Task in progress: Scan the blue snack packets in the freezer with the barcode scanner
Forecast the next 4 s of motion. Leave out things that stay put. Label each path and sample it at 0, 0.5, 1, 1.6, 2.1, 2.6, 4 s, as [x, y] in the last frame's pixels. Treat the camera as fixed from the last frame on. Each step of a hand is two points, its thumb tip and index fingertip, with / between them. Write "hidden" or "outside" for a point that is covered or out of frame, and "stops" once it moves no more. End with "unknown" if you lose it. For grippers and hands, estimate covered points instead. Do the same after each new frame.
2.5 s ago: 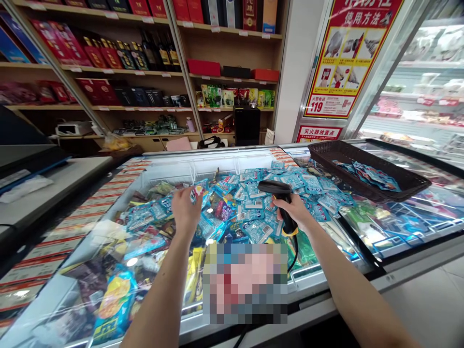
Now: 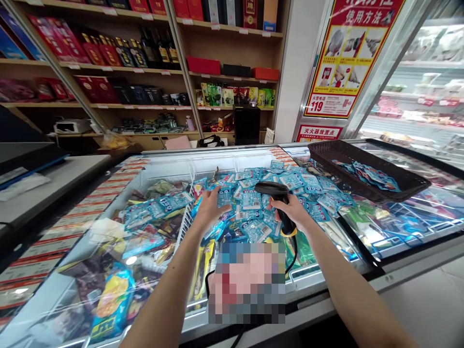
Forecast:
black barcode scanner: [277, 195] [272, 197] [266, 201] [265, 203] [268, 200] [274, 197] [274, 198]
blue snack packet: [225, 197] [220, 193] [223, 190] [223, 191] [205, 189] [168, 201] [162, 210]
left hand: [230, 206]/[219, 187] [217, 192]/[211, 183] [222, 190]/[214, 185] [221, 191]/[214, 185] [204, 189]/[195, 182] [166, 200]/[149, 193] [229, 198]/[221, 198]
right hand: [273, 203]/[271, 203] [269, 209]/[267, 208] [265, 216]/[266, 218] [265, 217]/[267, 220] [266, 214]/[265, 214] [271, 207]/[270, 206] [270, 209]/[270, 209]

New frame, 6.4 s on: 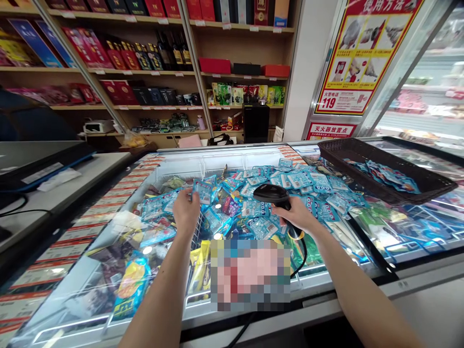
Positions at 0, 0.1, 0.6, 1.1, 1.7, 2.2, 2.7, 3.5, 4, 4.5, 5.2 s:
blue snack packet: [202, 192] [192, 194] [191, 198] [182, 204] stops
blue snack packet: [252, 208] [252, 208] [252, 208] [252, 208] [251, 207] [243, 196] [224, 187] [226, 190] [227, 191] [227, 190] [214, 188]
left hand: [194, 194]/[190, 192] [188, 197]/[183, 193] [203, 202]/[200, 194] [226, 199]/[226, 190] [250, 212]/[247, 196] [251, 206]/[247, 194] [228, 188]/[224, 187] [229, 190]/[223, 187] [230, 190]/[224, 186] [231, 189]/[225, 186] [218, 189]/[214, 186]

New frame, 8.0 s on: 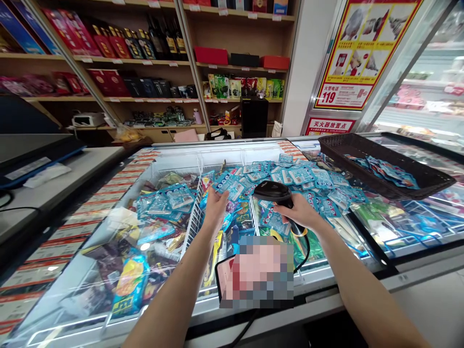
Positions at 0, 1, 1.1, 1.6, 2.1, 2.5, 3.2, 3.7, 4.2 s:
blue snack packet: hidden [232, 187] [232, 187] [218, 186] [184, 194] [186, 196] [188, 201] stops

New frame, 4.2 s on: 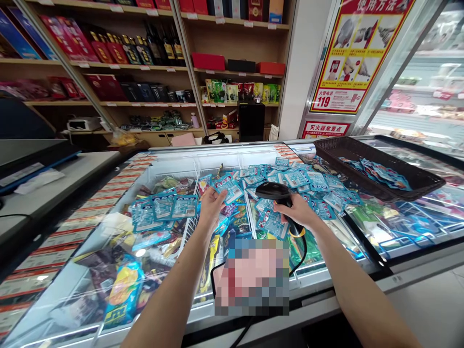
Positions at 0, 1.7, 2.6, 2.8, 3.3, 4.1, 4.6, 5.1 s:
black barcode scanner: [278, 195] [279, 193] [286, 191] [285, 191] [285, 192] [280, 193] [277, 196] [276, 196]
blue snack packet: [230, 190] hidden [186, 200] stops
blue snack packet: hidden [268, 203] [268, 203] [268, 203] [255, 208] [232, 187] stops
right hand: [276, 208]/[277, 209] [277, 206]/[276, 206] [283, 200]/[283, 204] [283, 200]/[283, 204] [282, 201]/[282, 205] [278, 206]/[278, 206] [276, 210]/[277, 210] [275, 211]/[276, 212]

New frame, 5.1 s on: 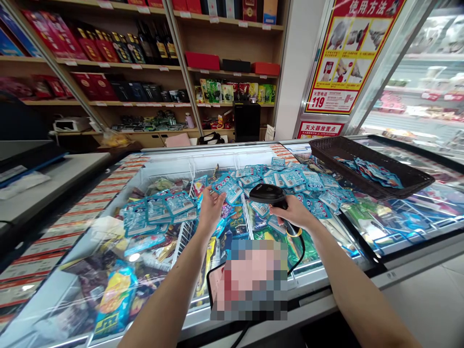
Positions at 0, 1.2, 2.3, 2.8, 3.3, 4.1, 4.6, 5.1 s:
black barcode scanner: [272, 196] [273, 195] [283, 190] [282, 190] [282, 191] [272, 197] stops
blue snack packet: [228, 189] [201, 196] [175, 198] stops
blue snack packet: hidden hidden [263, 202] [263, 202] [249, 205] [216, 186] [220, 187] [220, 187]
left hand: [226, 193]/[218, 188] [198, 192]/[196, 181] [225, 197]/[226, 193] [252, 209]/[255, 207] [248, 213]/[240, 199] [219, 191]/[215, 191] stops
right hand: [271, 211]/[273, 213] [273, 209]/[273, 210] [280, 201]/[279, 203] [280, 201]/[279, 202] [280, 202]/[279, 203] [272, 210]/[273, 211] stops

